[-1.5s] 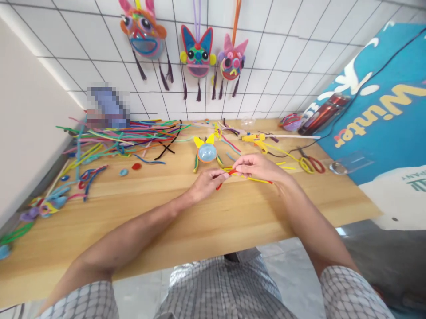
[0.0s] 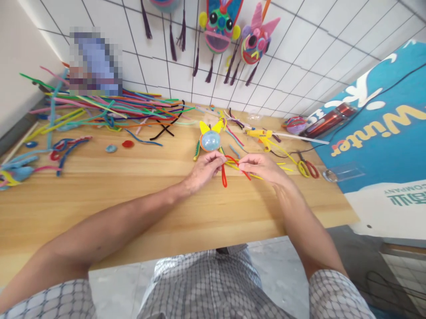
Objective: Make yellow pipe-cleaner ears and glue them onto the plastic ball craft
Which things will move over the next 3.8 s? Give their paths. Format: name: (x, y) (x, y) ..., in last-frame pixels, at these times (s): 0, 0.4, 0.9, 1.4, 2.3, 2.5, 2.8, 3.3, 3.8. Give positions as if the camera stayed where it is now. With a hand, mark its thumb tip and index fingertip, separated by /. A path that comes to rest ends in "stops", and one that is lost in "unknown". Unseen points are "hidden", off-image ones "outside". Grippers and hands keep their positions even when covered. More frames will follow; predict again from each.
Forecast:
red pipe cleaner: (228, 159) (226, 165) (227, 167) (227, 169) (231, 174) (231, 175) (232, 175) (232, 176) (231, 179)
right hand: (237, 166)/(239, 170) (227, 168)/(231, 172) (230, 164)/(229, 166) (232, 164)/(231, 163) (231, 167)/(229, 165) (231, 167)/(229, 165) (230, 166)/(227, 164) (228, 168)/(226, 157) (227, 170)/(226, 164)

